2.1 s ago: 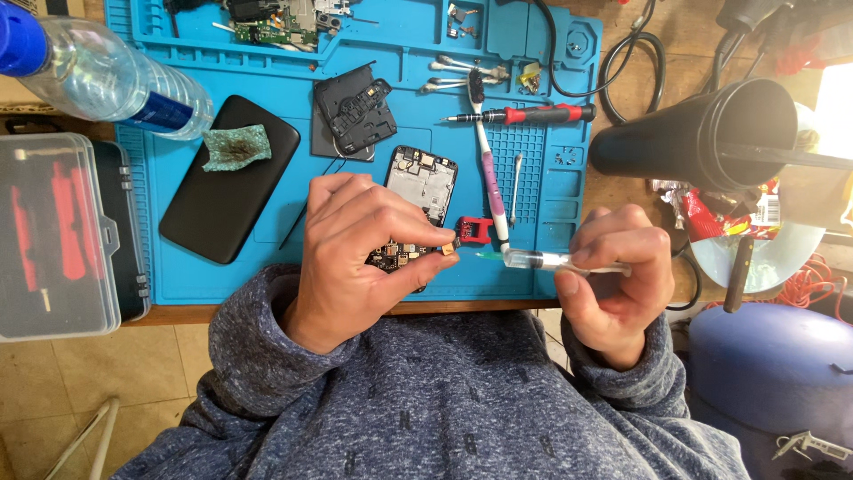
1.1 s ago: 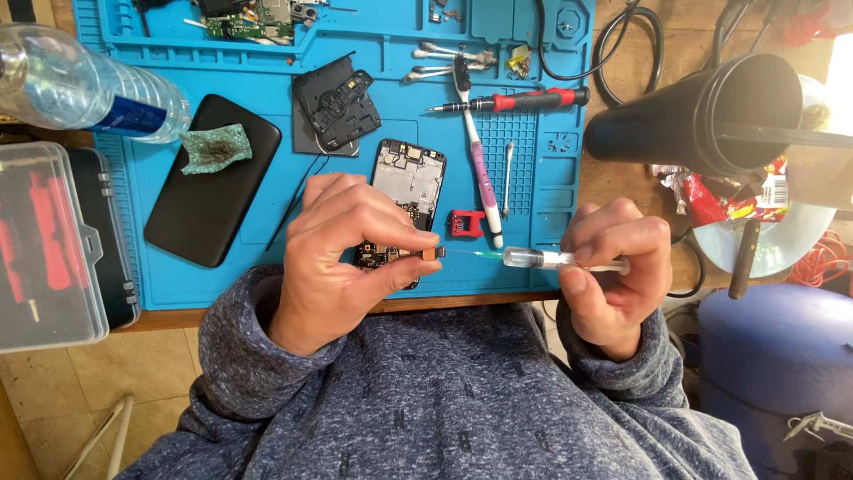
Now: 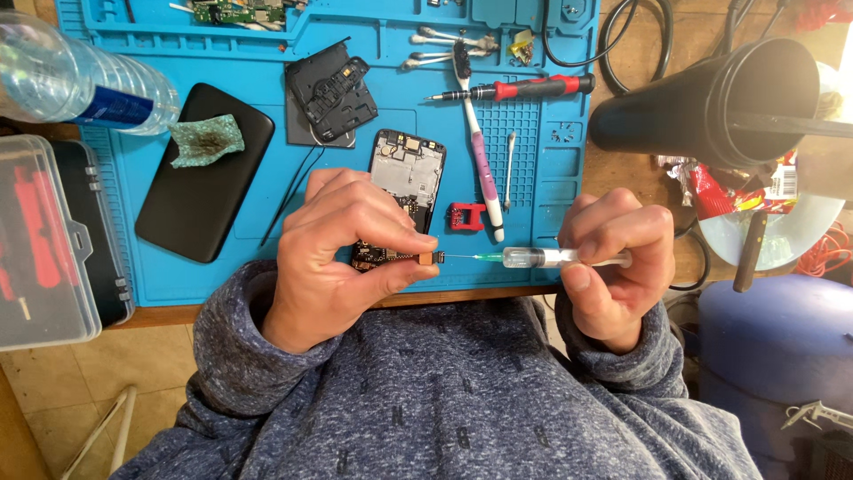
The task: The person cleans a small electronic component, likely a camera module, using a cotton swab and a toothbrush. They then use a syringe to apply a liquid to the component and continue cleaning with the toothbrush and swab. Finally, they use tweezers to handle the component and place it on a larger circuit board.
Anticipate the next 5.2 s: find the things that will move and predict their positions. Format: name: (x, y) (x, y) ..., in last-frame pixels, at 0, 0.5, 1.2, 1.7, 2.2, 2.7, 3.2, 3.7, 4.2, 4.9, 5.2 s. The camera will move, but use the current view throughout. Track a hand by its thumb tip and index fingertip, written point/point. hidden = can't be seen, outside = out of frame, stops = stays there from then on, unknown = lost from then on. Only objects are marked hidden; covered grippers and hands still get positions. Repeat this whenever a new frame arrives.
small phone camera module: (431, 257) (431, 259) (430, 260) (437, 247) (438, 231) (426, 241) (426, 237) (420, 243) (415, 248) (407, 257) (411, 263)
clear syringe with green needle hub: (542, 259) (542, 259) (535, 263) (559, 203) (564, 170) (578, 163) (593, 155) stops
purple and white toothbrush: (477, 141) (477, 141) (477, 141) (477, 141) (477, 141) (478, 147) (509, 183) (536, 244) (513, 246) (535, 243) (537, 251)
left hand: (437, 269)/(422, 252) (437, 270)/(423, 254) (437, 271)/(423, 255) (443, 254)/(431, 243) (447, 232)/(434, 227) (436, 246)/(421, 241) (435, 244)/(422, 236) (435, 248)/(420, 236) (434, 259)/(422, 247) (413, 277)/(400, 251) (418, 282)/(401, 255)
right hand: (573, 265)/(597, 253) (572, 267)/(595, 254) (567, 270)/(586, 257) (564, 222)/(597, 219) (511, 202)/(534, 194) (490, 168)/(516, 186) (511, 197)/(527, 207) (541, 252)/(546, 236) (516, 252)/(518, 239) (540, 250)/(543, 238) (538, 253)/(548, 249)

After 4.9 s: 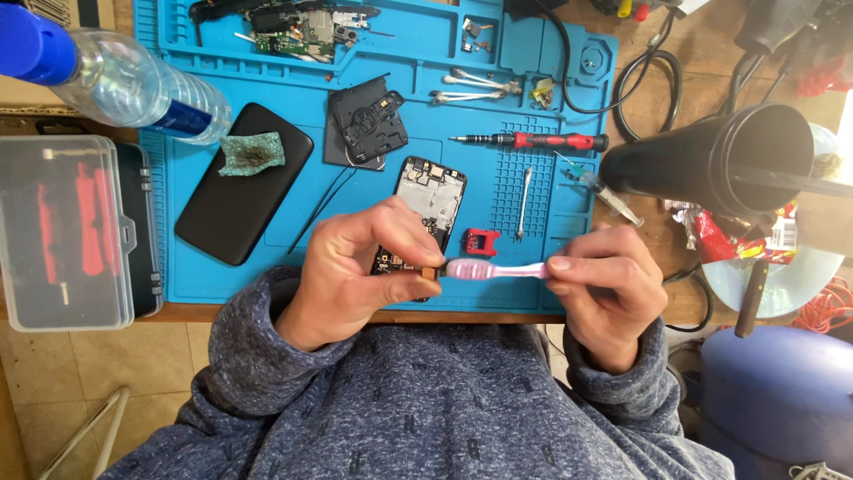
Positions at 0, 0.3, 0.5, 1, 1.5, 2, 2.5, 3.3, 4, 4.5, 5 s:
small phone camera module: (432, 272) (435, 278) (439, 279) (442, 278) (443, 267) (448, 274) (448, 273) (441, 283) (443, 278) (443, 287) (447, 289)
left hand: (436, 290)/(425, 265) (440, 295)/(427, 269) (440, 301)/(433, 269) (445, 298)/(436, 269) (448, 284)/(427, 257) (453, 289)/(434, 265) (459, 289)/(438, 263) (468, 303)/(442, 273) (464, 303)/(438, 270) (470, 311)/(442, 277) (480, 300)/(447, 277)

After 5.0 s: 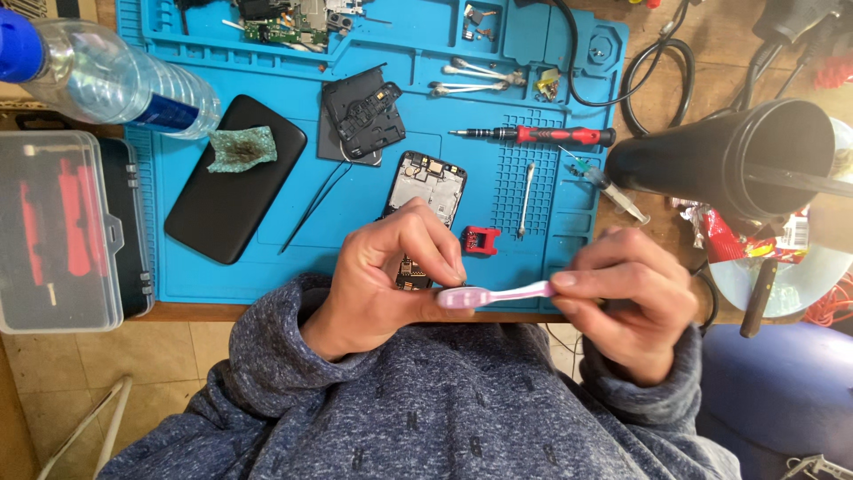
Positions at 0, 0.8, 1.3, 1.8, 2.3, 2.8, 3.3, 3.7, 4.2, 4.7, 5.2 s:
small phone camera module: (442, 294) (449, 298) (450, 301) (446, 306) (443, 296) (439, 287) (455, 295) (464, 300) (462, 300) (475, 306) (477, 302)
purple and white toothbrush: (550, 288) (571, 282) (573, 292) (563, 290) (553, 294) (564, 225) (547, 201) stops
left hand: (476, 305)/(442, 282) (466, 322)/(436, 289) (466, 324)/(437, 294) (466, 326)/(438, 296) (473, 313)/(447, 290) (460, 305)/(425, 279) (467, 315)/(447, 285) (472, 319)/(461, 293) (471, 321)/(452, 291) (474, 322)/(475, 275) (473, 308)/(473, 285)
right hand: (554, 293)/(563, 281) (574, 284)/(587, 277) (577, 300)/(586, 288) (569, 300)/(573, 285) (559, 299)/(566, 285) (571, 235)/(580, 225) (495, 279)/(496, 252) (470, 312)/(482, 280) (477, 308)/(485, 296) (487, 314)/(494, 301) (491, 306)/(497, 302)

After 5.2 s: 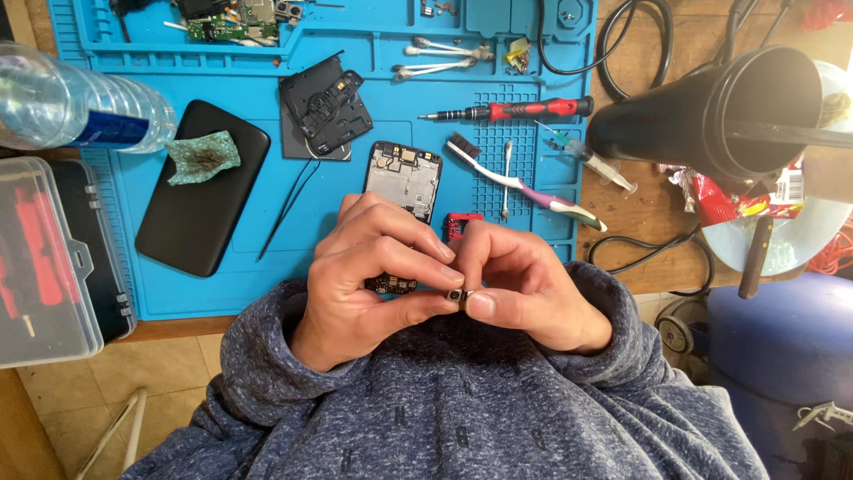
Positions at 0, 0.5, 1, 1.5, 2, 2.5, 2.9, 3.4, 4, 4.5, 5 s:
small phone camera module: (457, 296) (438, 275) (435, 275) (439, 277) (467, 286) (468, 287) (469, 302) (469, 304) (460, 304) (457, 295) (456, 293)
white cotton swab: (507, 180) (507, 180) (507, 180) (504, 205) (508, 282) (495, 282) (493, 282) (492, 288) (489, 289) stops
left hand: (452, 304)/(451, 279) (439, 284)/(428, 263) (437, 284)/(426, 266) (440, 284)/(428, 268) (468, 298)/(458, 279) (467, 297)/(462, 281) (469, 305)/(466, 289) (463, 308)/(462, 291) (461, 309)/(459, 290) (454, 302)/(456, 282) (451, 299)/(455, 281)
right hand: (471, 299)/(480, 292) (531, 223)/(532, 240) (499, 214)/(529, 216) (532, 227)/(544, 226) (537, 295)/(508, 259) (510, 287)/(514, 274) (514, 280)/(508, 272) (510, 276)/(513, 275) (515, 279)/(503, 277) stops

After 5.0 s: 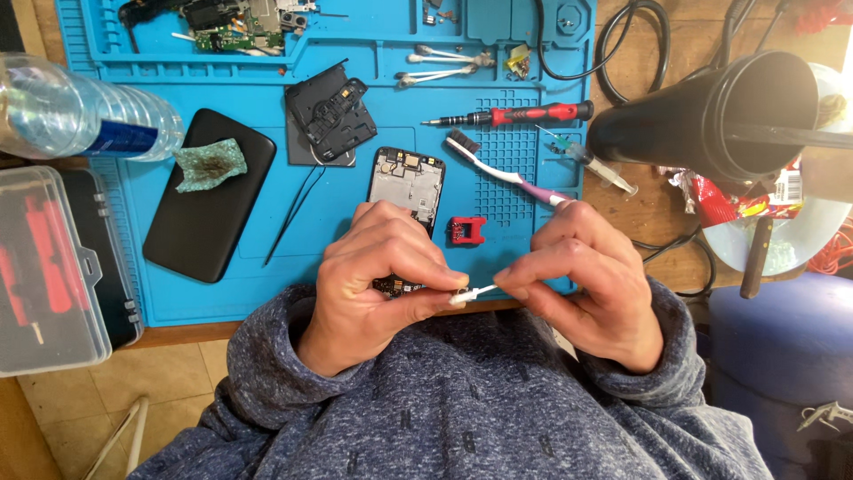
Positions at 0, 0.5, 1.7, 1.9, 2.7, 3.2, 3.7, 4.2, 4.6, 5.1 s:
small phone camera module: (461, 296) (457, 296) (456, 300) (458, 304) (418, 287) (426, 308) (409, 313) (423, 315) (427, 312) (431, 315)
white cotton swab: (489, 288) (485, 290) (494, 241) (474, 234) (493, 220) (468, 298) (443, 305) (463, 304) stops
left hand: (457, 302)/(459, 284) (453, 305)/(454, 287) (458, 309)/(448, 288) (461, 316)/(454, 284) (416, 296)/(418, 276) (420, 317)/(423, 298) (402, 322)/(409, 305) (414, 315)/(417, 300) (419, 314)/(424, 301) (423, 319)/(427, 305)
right hand: (517, 278)/(505, 273) (511, 282)/(502, 277) (476, 302)/(472, 288) (481, 303)/(472, 296) (515, 254)/(494, 258) (499, 279)/(481, 275) (471, 299)/(462, 286) (496, 290)/(484, 280) stops

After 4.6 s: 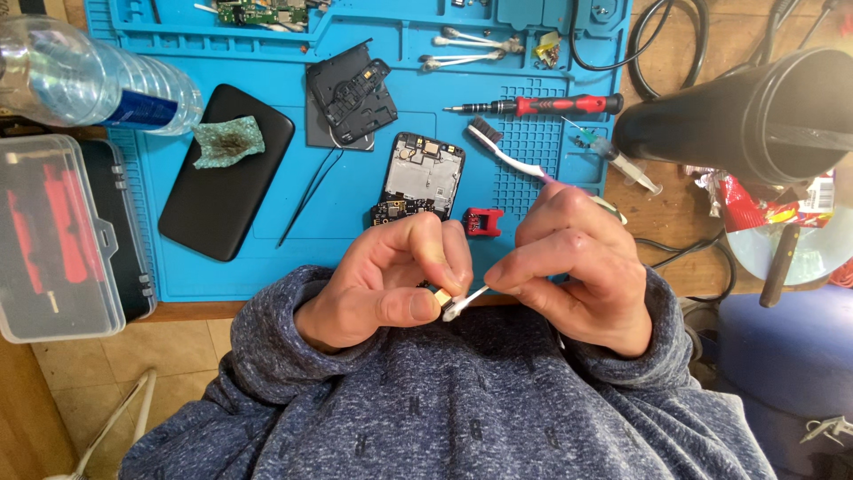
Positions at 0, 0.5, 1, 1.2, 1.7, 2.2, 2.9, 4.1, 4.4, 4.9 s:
small phone camera module: (443, 299) (447, 303) (449, 306) (462, 303) (476, 294) (475, 299) (469, 288) (450, 278) (444, 275) (392, 226)
white cotton swab: (476, 295) (480, 292) (486, 296) (499, 298) (505, 288) (505, 291) (501, 307) (478, 268) (471, 276) (517, 234)
left hand: (435, 301)/(440, 287) (439, 306)/(443, 292) (444, 312)/(445, 295) (455, 310)/(456, 292) (470, 299)/(477, 285) (470, 304)/(477, 290) (462, 294)/(468, 280) (456, 290)/(445, 270) (448, 289)/(435, 271) (395, 236)/(375, 224)
right hand: (508, 279)/(497, 273) (512, 278)/(498, 272) (523, 291)/(507, 279) (538, 294)/(525, 280) (537, 275)/(523, 273) (543, 275)/(522, 275) (537, 300)/(515, 288) (497, 268)/(501, 258) (494, 276)/(486, 266) (532, 232)/(535, 227)

